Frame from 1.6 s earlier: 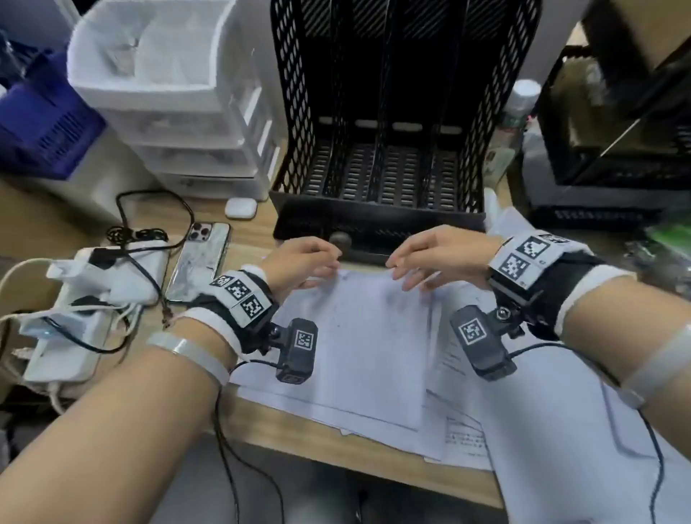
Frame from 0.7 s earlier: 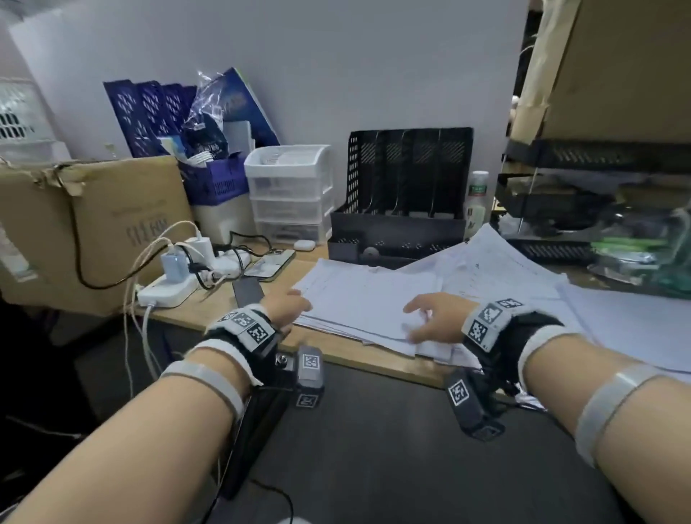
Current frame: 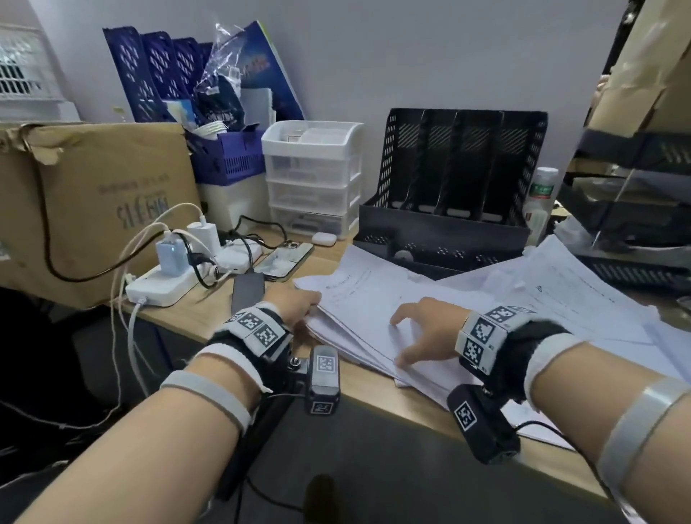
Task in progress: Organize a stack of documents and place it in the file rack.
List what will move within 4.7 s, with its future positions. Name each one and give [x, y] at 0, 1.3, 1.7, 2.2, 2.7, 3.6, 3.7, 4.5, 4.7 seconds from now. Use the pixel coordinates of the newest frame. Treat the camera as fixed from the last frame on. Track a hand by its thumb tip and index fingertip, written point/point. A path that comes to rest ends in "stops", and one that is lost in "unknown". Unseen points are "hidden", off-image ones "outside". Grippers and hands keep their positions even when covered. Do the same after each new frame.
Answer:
stack of white contracts and forms: hidden [495, 204] [550, 196] [549, 225] [586, 255] [583, 327] [587, 328] [602, 320] [599, 316]
stack of text pages with bold heading: [373, 308] [389, 290] stops
left hand: [322, 300]/[315, 306] [371, 255]/[370, 255] [429, 238]/[416, 235] [507, 239]/[510, 231] [541, 259]/[547, 252] [536, 310]/[536, 313] [550, 309]/[539, 312] [537, 318]/[541, 322] [530, 318]/[545, 318]
right hand: [394, 360]/[392, 320] [535, 213]/[536, 214] [612, 208]/[601, 200] outside outside outside outside outside outside

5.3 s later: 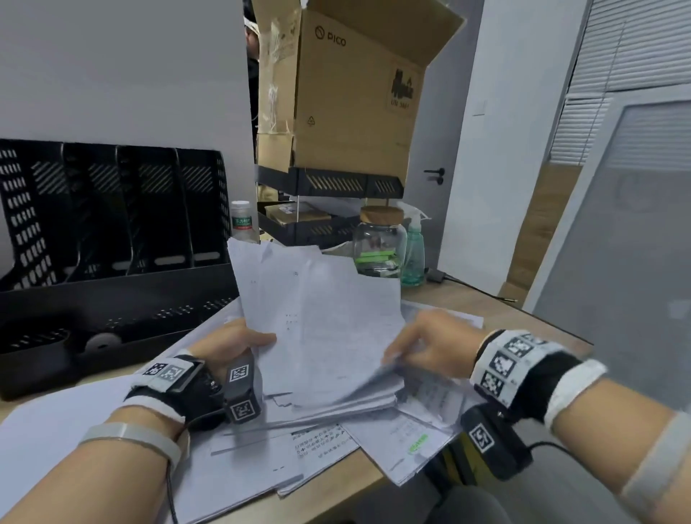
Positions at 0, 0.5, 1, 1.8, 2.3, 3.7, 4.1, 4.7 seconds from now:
stack of white contracts and forms: [316, 322] [320, 322] [312, 310] [317, 284] [324, 207] outside outside outside
left hand: [272, 342]/[278, 341] [272, 342]/[275, 337] [281, 342]/[292, 323] [270, 321]/[282, 298] [274, 230]/[266, 222] outside [26, 222]/[15, 203] [55, 244]/[49, 231]
right hand: [399, 359]/[382, 363] [408, 372]/[385, 372] [381, 271]/[355, 240] [331, 261]/[365, 233] [340, 208]/[340, 194] outside [19, 137]/[21, 139] [20, 182]/[18, 161]

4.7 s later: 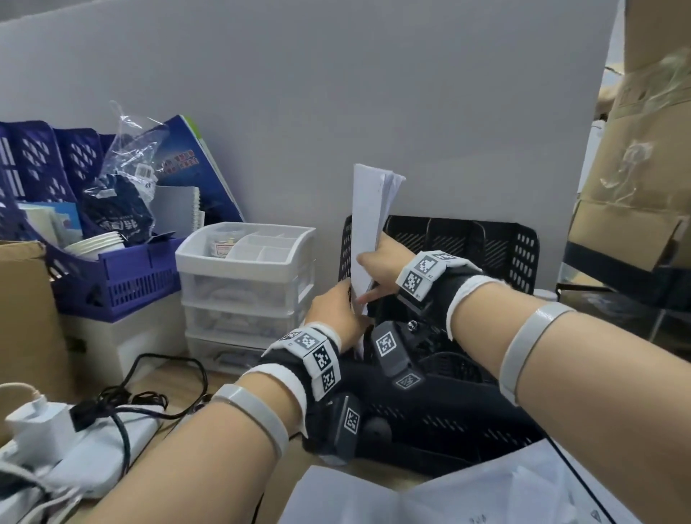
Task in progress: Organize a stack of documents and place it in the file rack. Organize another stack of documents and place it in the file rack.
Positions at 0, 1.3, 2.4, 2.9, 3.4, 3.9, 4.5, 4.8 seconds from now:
stack of white contracts and forms: [369, 238] outside stops
stack of text pages with bold heading: hidden outside [528, 443] [637, 451] outside [587, 377] outside outside
left hand: [365, 317]/[363, 303] outside/[304, 519] [499, 411]/[496, 370] [534, 441]/[544, 397] outside/[627, 460] [496, 381]/[502, 385] [586, 465]/[585, 483] outside
right hand: [359, 263]/[359, 241] outside/[482, 517] [615, 511]/[580, 486] outside outside outside outside outside

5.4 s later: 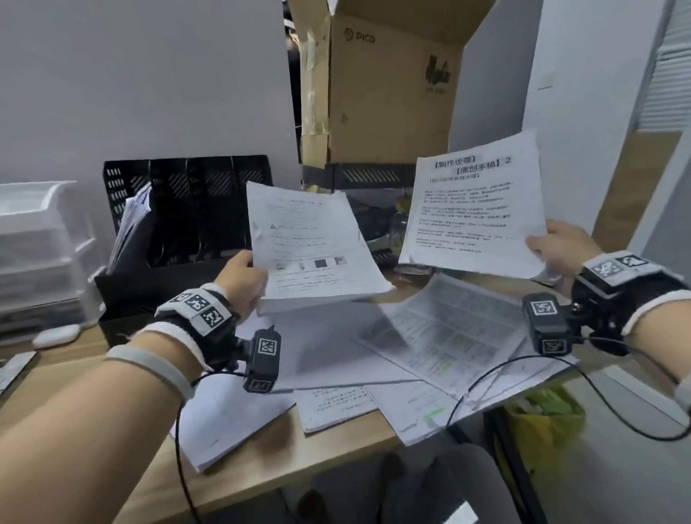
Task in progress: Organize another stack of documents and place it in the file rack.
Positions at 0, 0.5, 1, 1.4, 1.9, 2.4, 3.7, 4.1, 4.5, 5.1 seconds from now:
stack of text pages with bold heading: [475, 211] [470, 242] [449, 246] [443, 244] [436, 219] [405, 222] [283, 245] [276, 215] [261, 216] [201, 155]
thick paper stack with small pictures: [308, 248] [426, 343] stops
left hand: [263, 285]/[275, 271] [311, 303]/[306, 296] [287, 328]/[274, 329] [264, 256]/[271, 258] [226, 297]/[238, 296] [225, 330]/[204, 295] [250, 311]/[236, 260] [214, 254]/[216, 244] [222, 255]/[212, 228] [166, 214]/[167, 168]
right hand: [530, 241]/[525, 235] [533, 263]/[520, 253] [509, 266]/[496, 257] [500, 264]/[487, 257] [491, 245]/[481, 237] [455, 245]/[447, 238] [312, 280]/[326, 254] [317, 248]/[303, 224] [301, 218]/[314, 213] [157, 140]/[174, 146]

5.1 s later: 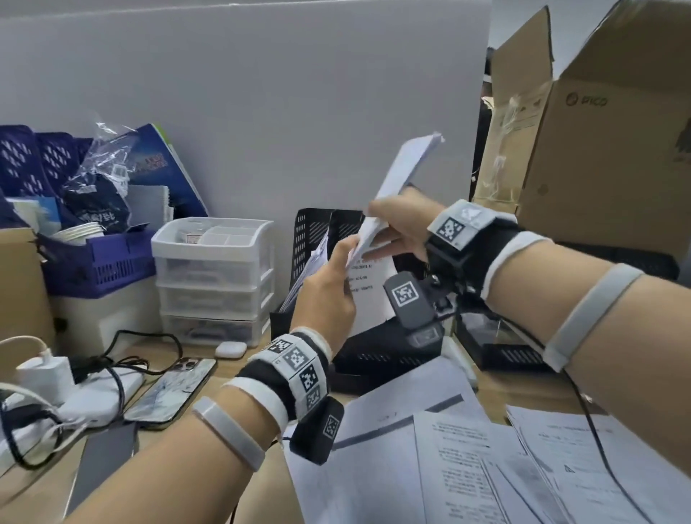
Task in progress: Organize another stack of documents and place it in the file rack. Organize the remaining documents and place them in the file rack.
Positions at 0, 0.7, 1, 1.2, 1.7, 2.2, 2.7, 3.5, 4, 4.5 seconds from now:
stack of text pages with bold heading: [387, 221] [369, 215] [366, 223] [351, 250] [337, 274] stops
table sheets with dark header stripe: [373, 454] [373, 454] [373, 454] [373, 454] [373, 454] [369, 471] [425, 305] [658, 366] [530, 329] [530, 333]
thick paper stack with small pictures: [599, 465] [599, 465] [599, 465] [599, 465] [599, 465] [599, 465] [599, 465] [599, 465] [599, 465] outside
left hand: [347, 280]/[360, 238] [359, 293]/[341, 239] [344, 291]/[348, 271] [351, 298]/[345, 291] [338, 324]/[327, 327] [362, 431]/[356, 421] [381, 279]/[390, 286] [550, 387]/[547, 386] [460, 347]/[463, 340] [462, 352]/[466, 342]
right hand: [359, 211]/[369, 215] [371, 218]/[361, 205] [367, 229]/[359, 215] [346, 261]/[339, 252] [347, 299]/[339, 305] [448, 381]/[438, 390] [530, 338]/[567, 284] outside outside outside

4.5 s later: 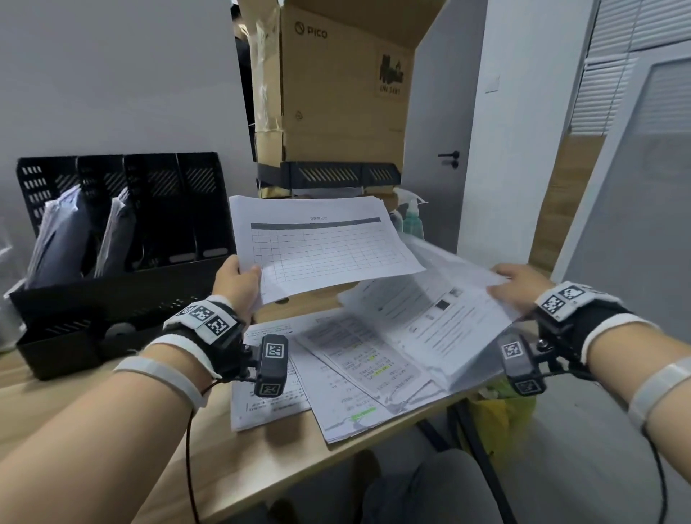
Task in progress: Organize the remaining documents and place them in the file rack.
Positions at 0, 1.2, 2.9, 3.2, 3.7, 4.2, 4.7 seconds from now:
table sheets with dark header stripe: [320, 243] [333, 272] [347, 329] [293, 335] [357, 345] [349, 314] [338, 307]
thick paper stack with small pictures: [432, 308] [493, 313] stops
highlighted sheets with dense text columns: [362, 357] [362, 357] [357, 221] [373, 334] [365, 347] [351, 317] [339, 310]
left hand: [256, 267]/[258, 258] [264, 298]/[269, 285] [262, 327]/[274, 318] [259, 296]/[279, 327] [275, 336]/[284, 337] [259, 326]/[273, 311] [263, 331]/[274, 316]
right hand: [492, 289]/[487, 279] [415, 399]/[384, 353] [442, 198]/[438, 188] [442, 289]/[438, 288] [410, 282]/[405, 290] [400, 273]/[411, 293] [397, 259]/[398, 262]

